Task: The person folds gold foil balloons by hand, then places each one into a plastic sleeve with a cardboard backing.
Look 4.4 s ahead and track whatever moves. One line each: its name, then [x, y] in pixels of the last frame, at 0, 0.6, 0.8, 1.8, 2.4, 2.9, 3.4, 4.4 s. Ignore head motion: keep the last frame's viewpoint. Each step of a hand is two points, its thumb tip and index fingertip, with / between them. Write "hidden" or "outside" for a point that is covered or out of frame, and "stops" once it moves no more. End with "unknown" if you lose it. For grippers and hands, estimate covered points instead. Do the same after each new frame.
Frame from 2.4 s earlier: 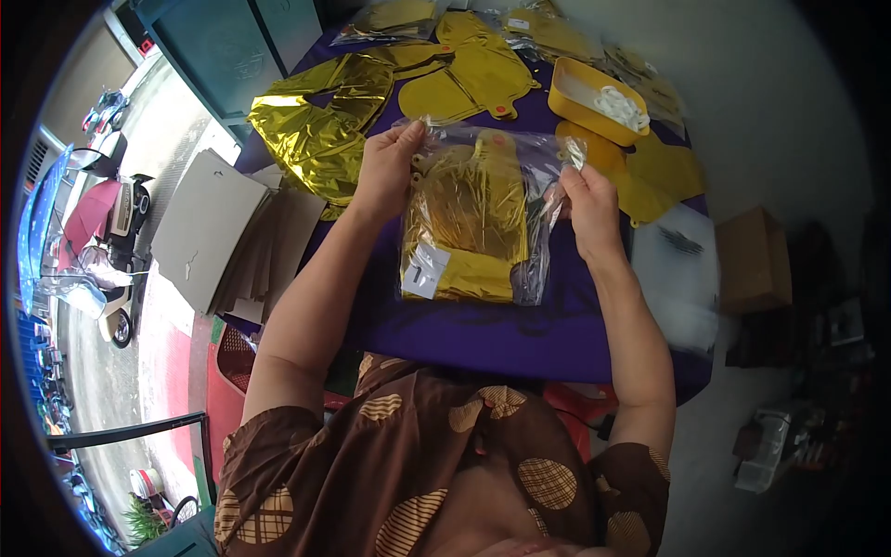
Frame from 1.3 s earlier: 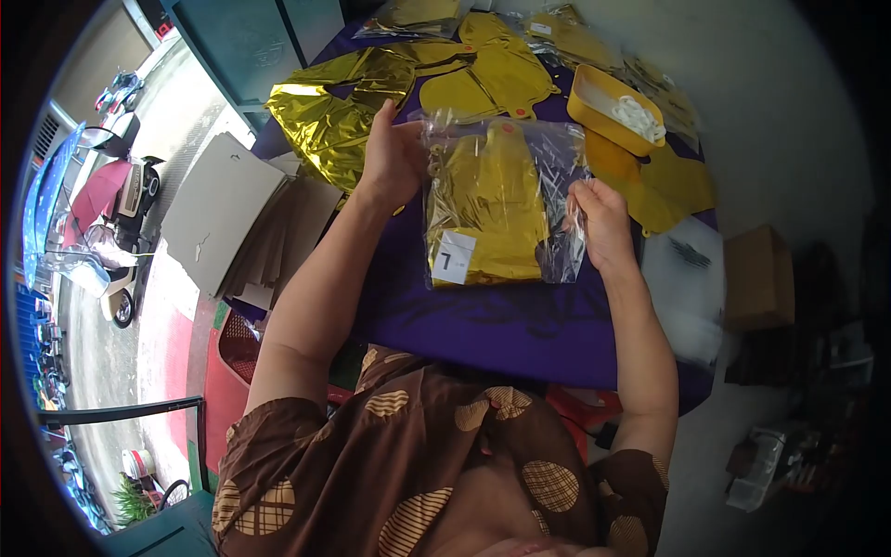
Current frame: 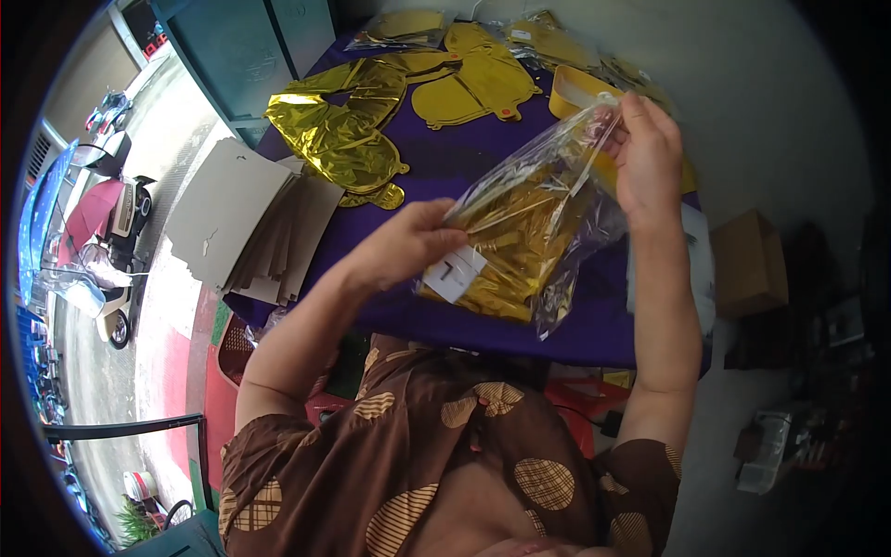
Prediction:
clear plastic bag with white label: [529, 223] [510, 231] [479, 228] [475, 240] [475, 242] [481, 246] [493, 264] [483, 268]
gold foil letter L balloon: [515, 240] [495, 242] [466, 231] [450, 238] [451, 242] [452, 241] [466, 261] [463, 274]
left hand: [466, 233]/[466, 222] [463, 171]/[459, 173] [442, 167]/[433, 174] [439, 197]/[420, 179] [437, 204]/[427, 178] [435, 203]/[427, 177] [453, 225]/[444, 194] [447, 235]/[432, 202]
right hand: [627, 91]/[607, 104] [642, 157]/[617, 178] [639, 212]/[641, 187] [588, 252]/[569, 236] [553, 231]/[553, 232] [589, 223]/[572, 223] [518, 242]/[515, 226] [499, 253]/[499, 249]

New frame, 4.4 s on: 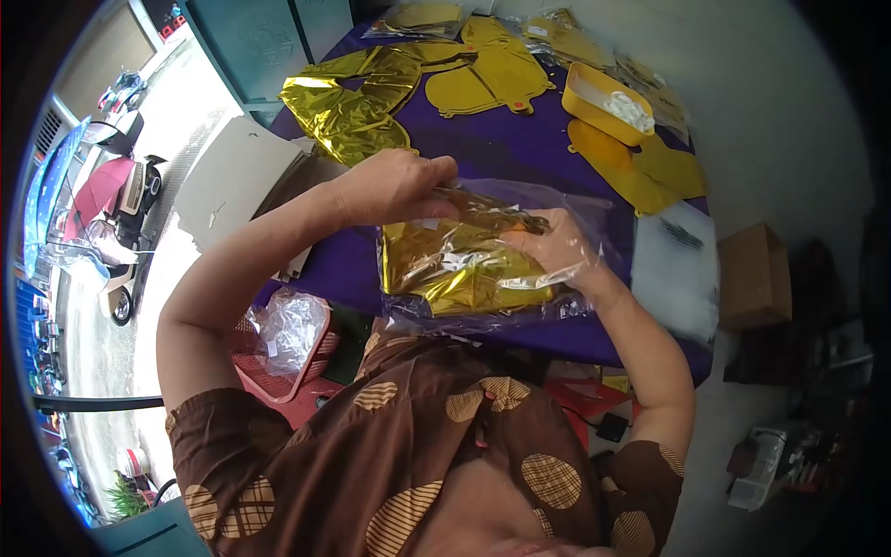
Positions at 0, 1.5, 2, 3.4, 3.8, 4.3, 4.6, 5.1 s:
clear plastic bag with white label: [487, 256] [277, 323] stops
gold foil letter L balloon: [466, 259] [566, 171] [540, 231] [518, 271] [506, 274] [510, 248] [513, 246] [511, 257]
left hand: [452, 218]/[439, 185] [193, 321]/[188, 323] [485, 244]/[480, 180] [452, 203]/[494, 214] [412, 182]/[490, 202] [468, 212]/[484, 204] [480, 209]/[494, 200] [473, 215]/[493, 203]
right hand: [504, 241]/[504, 237] [609, 190]/[607, 178] [579, 235]/[569, 233] [544, 312]/[543, 290] [550, 284]/[548, 269] [517, 97]/[526, 88] [481, 55]/[481, 13] [590, 190]/[590, 161]

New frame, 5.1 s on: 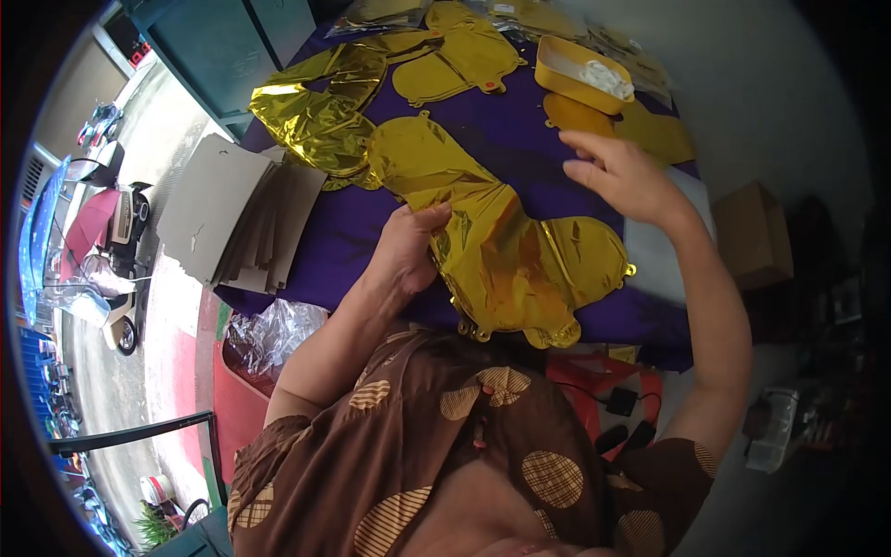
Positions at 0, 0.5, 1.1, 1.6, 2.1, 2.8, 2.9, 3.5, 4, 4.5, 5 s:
gold foil letter L balloon: [494, 244] [509, 238] [492, 128] [443, 177] [531, 202] [519, 167] [531, 167] [508, 94] [618, 24] [560, 215] [499, 209]
left hand: [450, 205]/[470, 190] [466, 185]/[483, 171] [464, 66]/[470, 68] [348, 186]/[364, 151] [429, 249]/[436, 199] [364, 112]/[387, 103] [379, 106]/[405, 98] [365, 2]/outside [540, 180]/[607, 144] [604, 325]/[647, 269] [557, 270]/[565, 222]
right hand: [568, 166]/[567, 136] [580, 188]/[571, 175] [578, 213]/[558, 190] [597, 133]/[586, 118] [680, 64]/[667, 53] [682, 115]/[668, 77] [702, 122]/[684, 63] [681, 119]/[668, 83] [609, 87]/[610, 73] [589, 250]/[595, 224] [570, 214]/[576, 175]

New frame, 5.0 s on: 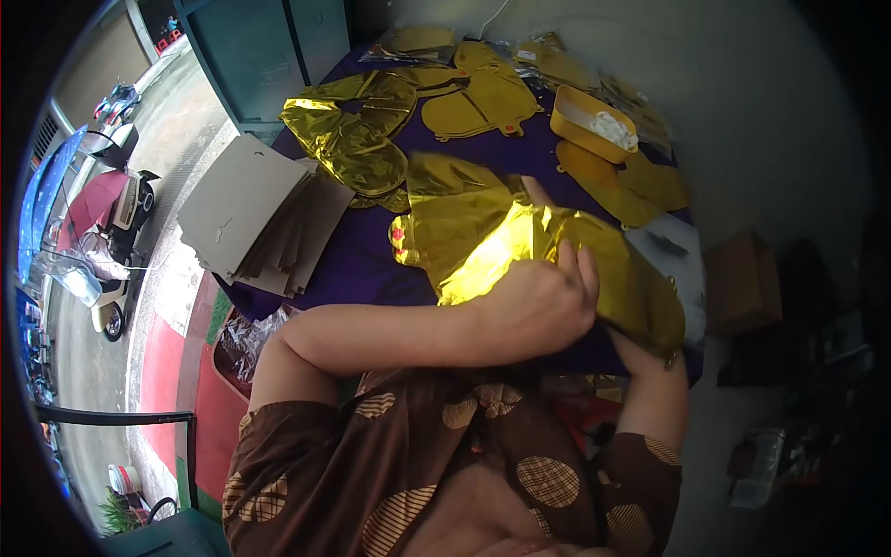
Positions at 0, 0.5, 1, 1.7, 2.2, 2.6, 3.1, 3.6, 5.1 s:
gold foil letter L balloon: [515, 240] [526, 235] [586, 237] [617, 236] [574, 200] [534, 109] [475, 85] [484, 82] [502, 86]
left hand: [566, 292]/[575, 251] [587, 247]/[580, 230] [521, 249]/[550, 167] [507, 270]/[507, 246] [457, 224]/[463, 219] [422, 167]/[431, 161] [444, 84]/[440, 85] [450, 90]/[448, 91] [585, 128]/[583, 123]
right hand: [574, 250]/[581, 216] [664, 263]/[640, 230] [702, 198]/[692, 165] [802, 179]/[792, 143] [752, 135]/[739, 100] outside [567, 67]/[567, 42] [595, 154]/[586, 141] [675, 223]/[669, 221]

